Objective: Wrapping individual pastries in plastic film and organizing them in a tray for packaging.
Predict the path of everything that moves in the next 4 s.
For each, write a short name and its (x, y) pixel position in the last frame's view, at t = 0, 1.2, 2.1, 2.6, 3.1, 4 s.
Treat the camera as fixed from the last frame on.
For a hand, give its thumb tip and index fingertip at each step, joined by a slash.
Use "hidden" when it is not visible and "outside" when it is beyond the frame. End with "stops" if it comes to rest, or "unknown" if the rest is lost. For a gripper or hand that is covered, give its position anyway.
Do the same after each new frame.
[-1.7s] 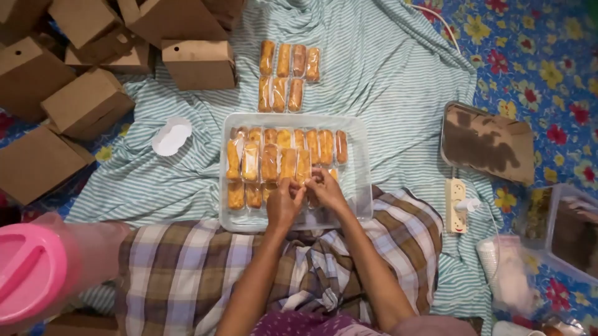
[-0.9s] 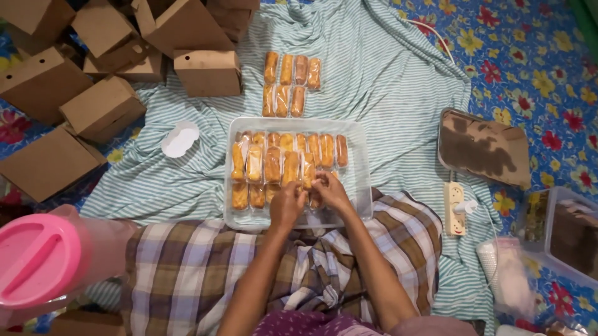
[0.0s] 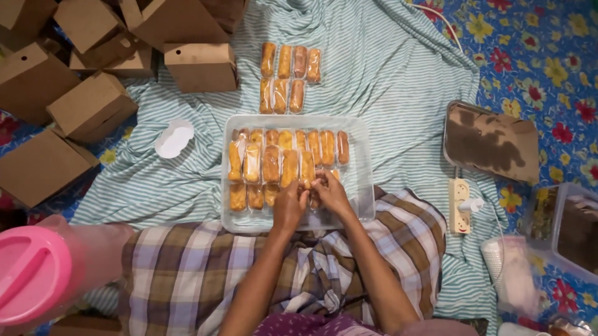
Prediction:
left hand: (309, 193)/(306, 186) (298, 194)/(290, 184) (295, 192)/(292, 182) (293, 196)/(288, 183) (301, 200)/(304, 185) (250, 210)/(271, 182)
right hand: (310, 182)/(313, 173) (310, 182)/(317, 169) (309, 183)/(316, 169) (310, 184)/(317, 171) (287, 212)/(292, 185) (239, 246)/(250, 205)

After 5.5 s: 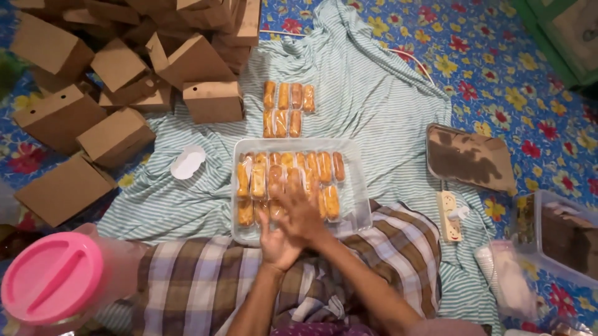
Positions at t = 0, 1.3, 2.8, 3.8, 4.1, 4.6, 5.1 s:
plastic-wrapped golden pastry: (308, 98) (309, 96) (306, 157) (300, 221) stops
left hand: (257, 210)/(295, 198) (281, 205)/(307, 198) (286, 208)/(294, 198) (286, 216)/(281, 206) (286, 217)/(283, 216) (289, 215)/(284, 218) (283, 217)/(285, 209)
right hand: (272, 214)/(271, 186) (309, 110)/(314, 112) (316, 179)/(321, 170) (314, 233)/(315, 216) (313, 225)/(314, 220) (314, 222)/(320, 217) (314, 220)/(321, 211)

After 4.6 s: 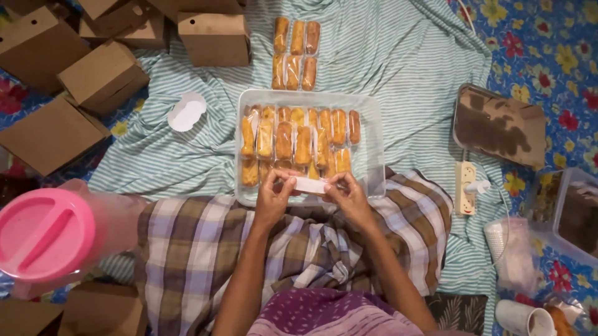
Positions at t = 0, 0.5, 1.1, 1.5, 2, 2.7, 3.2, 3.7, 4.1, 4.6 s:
plastic-wrapped golden pastry: (310, 186) (310, 188) (316, 191) (319, 190) (312, 194) (315, 201) (319, 200) (322, 208) stops
left hand: (298, 178)/(292, 180) (291, 180)/(293, 171) (297, 181)/(298, 180) (308, 197)/(301, 176) (308, 196)/(295, 184) (311, 194)/(305, 185) (301, 189)/(304, 177) (308, 199)/(310, 188) (313, 201)/(311, 193) (307, 195)/(305, 185)
right hand: (324, 187)/(331, 182) (325, 185)/(332, 175) (334, 185)/(333, 179) (340, 182)/(337, 183) (329, 188)/(324, 186) (301, 220)/(304, 204) (311, 219)/(313, 211) (313, 236)/(313, 209) (316, 233)/(314, 207) (317, 231)/(315, 207)

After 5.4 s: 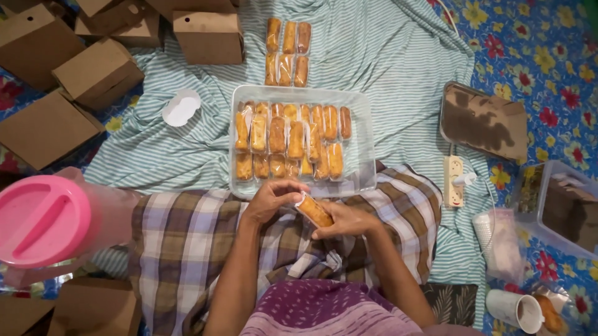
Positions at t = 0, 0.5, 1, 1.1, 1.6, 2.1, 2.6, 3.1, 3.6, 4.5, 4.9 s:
plastic-wrapped golden pastry: (314, 211) (313, 208) (318, 193) (319, 194) (319, 198) (320, 199) (317, 186) (329, 166) (328, 166) (322, 178) (320, 183)
left hand: (305, 197)/(307, 187) (304, 190)/(304, 187) (299, 183)/(305, 172) (306, 191)/(308, 177) (308, 192)/(310, 181) (308, 190)/(312, 182) (296, 178)/(296, 166) (314, 193)/(309, 176) (307, 184)/(306, 176) (297, 180)/(310, 170) (298, 183)/(316, 174)
right hand: (313, 237)/(308, 219) (309, 230)/(305, 215) (312, 221)/(308, 200) (310, 221)/(307, 199) (313, 223)/(312, 205) (310, 222)/(311, 205) (313, 195)/(305, 192) (353, 155)/(321, 160) (319, 176)/(318, 168) (310, 200)/(311, 182) (310, 212)/(309, 191)

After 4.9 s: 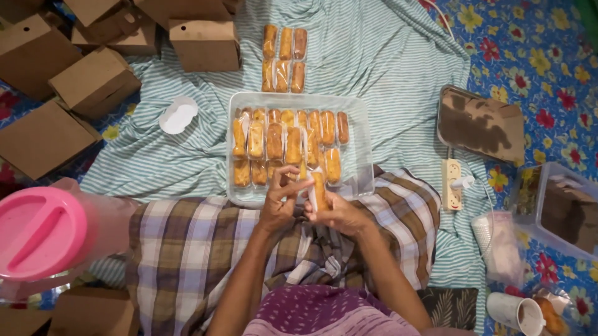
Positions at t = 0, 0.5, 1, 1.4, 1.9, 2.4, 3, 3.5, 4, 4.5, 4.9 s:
plastic-wrapped golden pastry: (318, 189) (314, 189) (317, 194) (320, 198) (317, 202) (316, 202) (333, 175) (331, 166) (338, 150) (325, 151) (324, 148)
left hand: (295, 189)/(313, 181) (320, 203)/(325, 185) (282, 187)/(305, 172) (292, 188)/(307, 173) (299, 193)/(309, 183) (299, 193)/(307, 179) (326, 202)/(315, 184) (328, 190)/(317, 177) (332, 176)/(322, 164) (316, 172)/(315, 167) (314, 167)/(310, 167)
right hand: (308, 219)/(306, 198) (312, 219)/(313, 200) (311, 222)/(312, 193) (316, 225)/(314, 195) (311, 231)/(308, 205) (317, 231)/(310, 203) (329, 177)/(326, 171) (328, 177)/(326, 164) (333, 160)/(332, 151) (326, 159)/(334, 144) (324, 157)/(331, 141)

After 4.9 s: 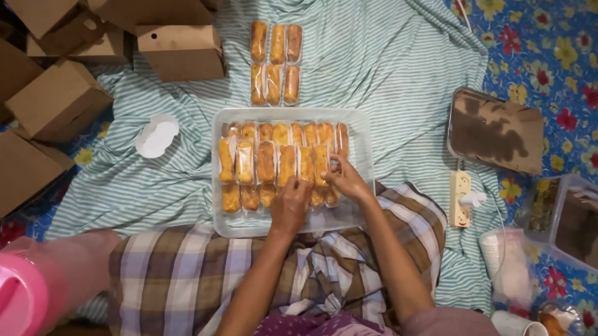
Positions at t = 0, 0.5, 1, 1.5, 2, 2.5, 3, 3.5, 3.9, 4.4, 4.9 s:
left hand: (311, 190)/(307, 191) (312, 190)/(304, 193) (311, 190)/(310, 192) (311, 189)/(308, 190) (302, 199)/(298, 203) (304, 210)/(297, 211) stops
right hand: (322, 176)/(329, 156) (322, 177)/(332, 155) (325, 173)/(328, 155) (323, 177)/(328, 153) (327, 197)/(331, 185) (319, 208)/(322, 209) (320, 211)/(324, 213) (320, 212)/(324, 215) stops

